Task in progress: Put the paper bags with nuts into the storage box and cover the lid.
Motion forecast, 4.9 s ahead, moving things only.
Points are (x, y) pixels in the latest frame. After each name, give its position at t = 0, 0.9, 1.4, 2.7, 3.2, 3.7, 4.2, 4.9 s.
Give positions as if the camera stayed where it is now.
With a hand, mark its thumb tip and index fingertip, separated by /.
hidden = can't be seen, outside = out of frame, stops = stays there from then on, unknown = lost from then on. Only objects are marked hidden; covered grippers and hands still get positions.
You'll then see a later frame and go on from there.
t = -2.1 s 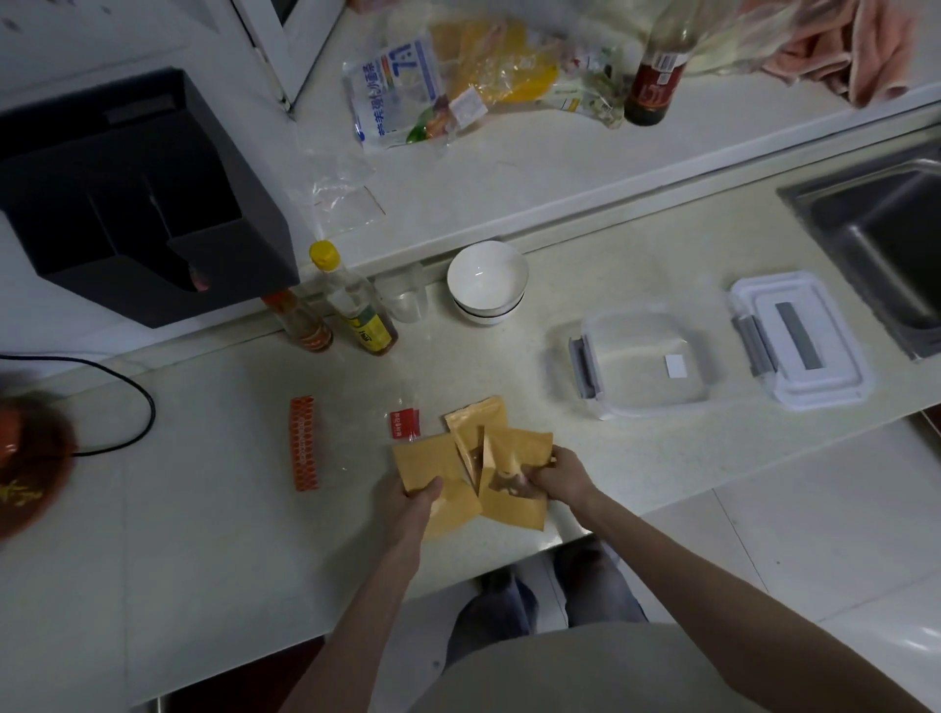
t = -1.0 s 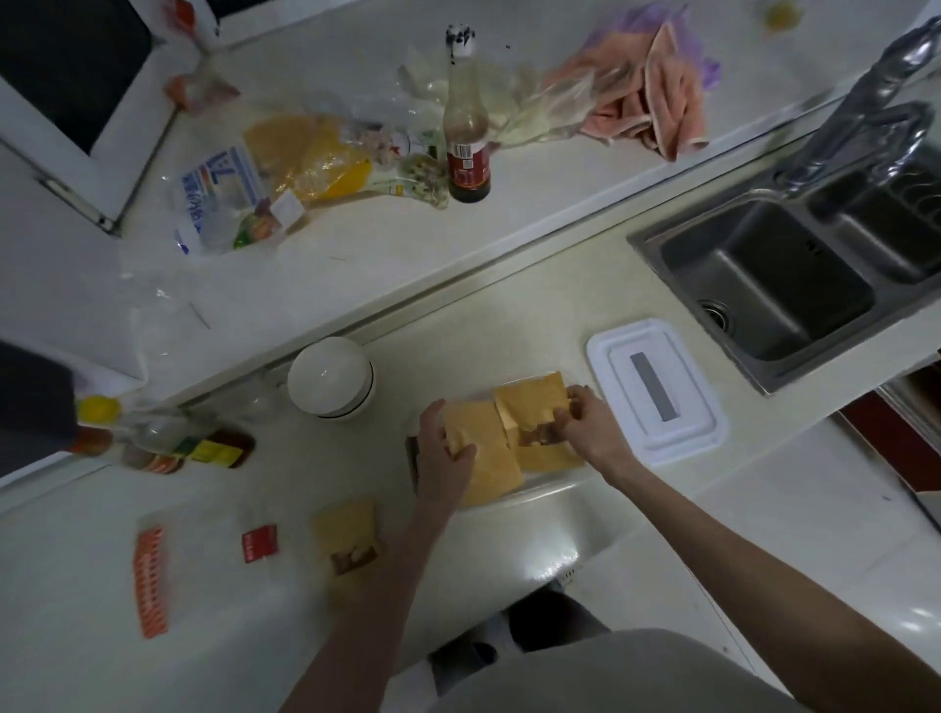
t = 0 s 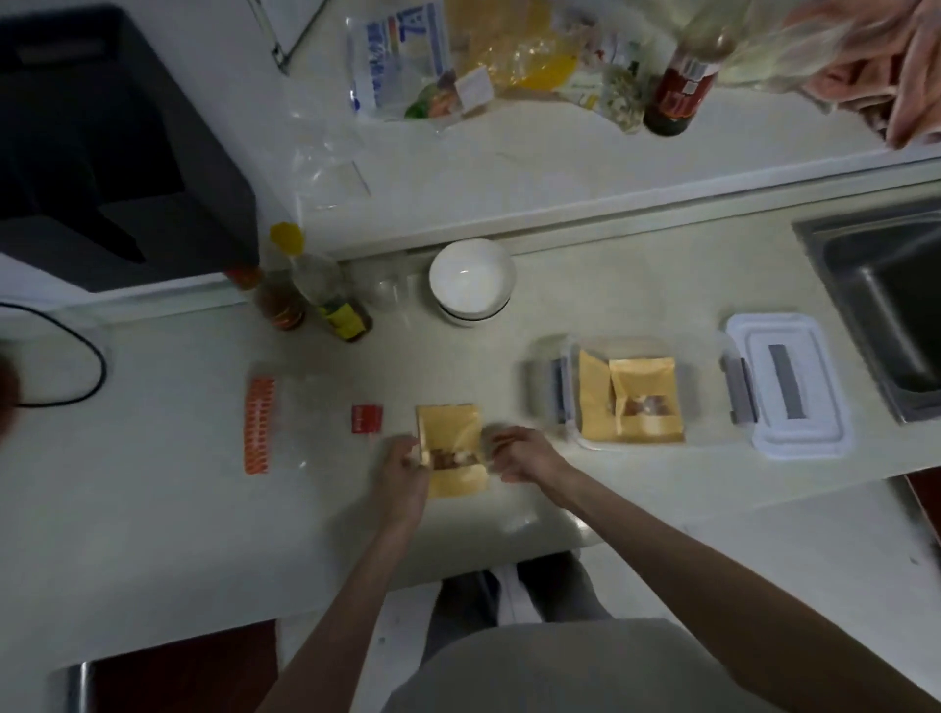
brown paper nut bag: (451, 448) (470, 435) (618, 417) (647, 405) (647, 405) (647, 405) (647, 405) hidden
white lid with grey handle: (788, 384) (788, 384) (788, 384) (789, 385) (772, 386) (787, 405) (733, 334) (659, 385)
left hand: (416, 469)/(421, 443) (433, 441)/(442, 440) (525, 440)/(543, 429) (588, 415)/(576, 388) (571, 405)/(564, 380) (571, 411)/(559, 378) (589, 404)/(576, 373) (586, 397)/(582, 403)
right hand: (504, 455)/(485, 443) (461, 453)/(480, 441) (627, 443)/(642, 423) (815, 395)/(804, 402) (779, 391)/(797, 372) (784, 403)/(798, 401) (760, 346)/(763, 327) (683, 399)/(669, 374)

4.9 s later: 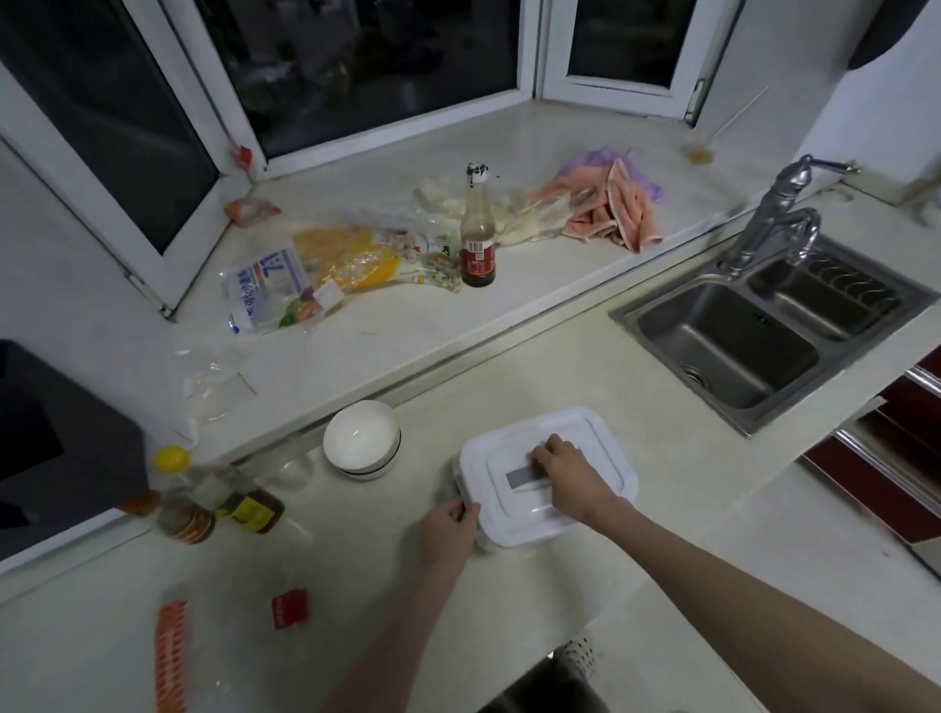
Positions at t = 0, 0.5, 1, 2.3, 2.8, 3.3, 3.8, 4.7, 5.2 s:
white lid with grey handle: (545, 473) (544, 475) (537, 479) (548, 480) (549, 480) (547, 480) (547, 484) (565, 528) (460, 664)
clear plastic storage box: (543, 492) (543, 493) (537, 494) (552, 491) (552, 491) (551, 492) (552, 497) (573, 544) (478, 699)
left hand: (478, 507)/(478, 514) (485, 510)/(471, 509) (476, 518)/(455, 506) (482, 506)/(471, 510) (484, 508)/(481, 517) (491, 509)/(479, 516) (494, 514)/(475, 517) (518, 588)/(492, 578) outside
right hand: (556, 480)/(539, 462) (617, 494)/(610, 461) (624, 479)/(608, 441) (614, 469)/(634, 482) (620, 470)/(625, 471) (619, 474)/(618, 473) (619, 479)/(622, 468) (644, 517)/(641, 499) (533, 597)/(546, 595)

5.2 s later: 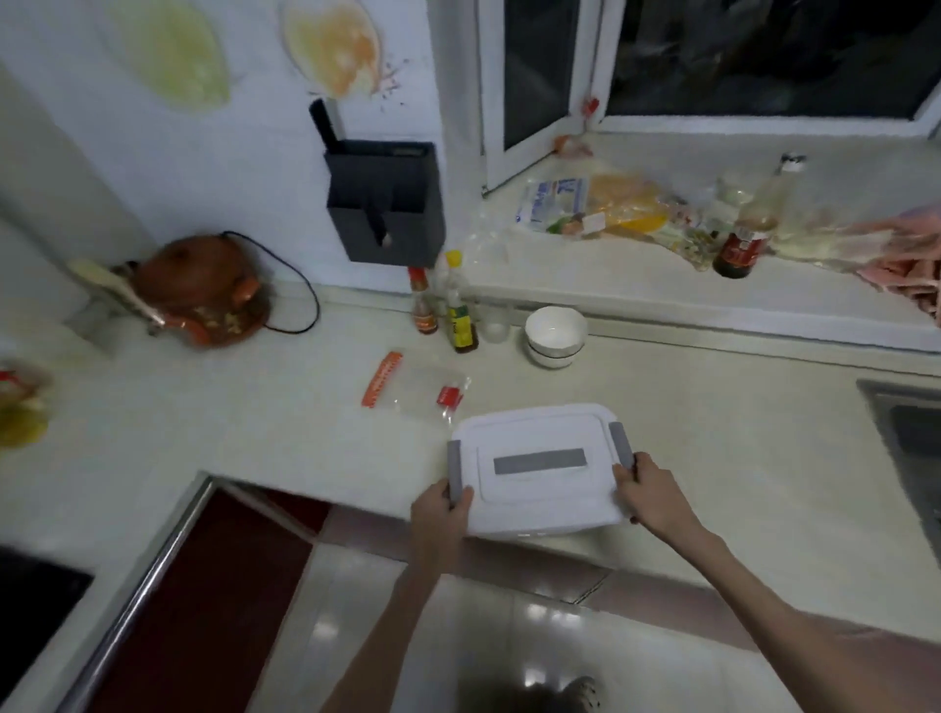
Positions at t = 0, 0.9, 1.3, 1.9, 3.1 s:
white lid with grey handle: (540, 466) outside outside outside outside
clear plastic storage box: (540, 485) outside outside outside outside
left hand: (469, 490)/(467, 499) outside outside outside outside
right hand: (616, 464)/(625, 476) outside outside outside outside

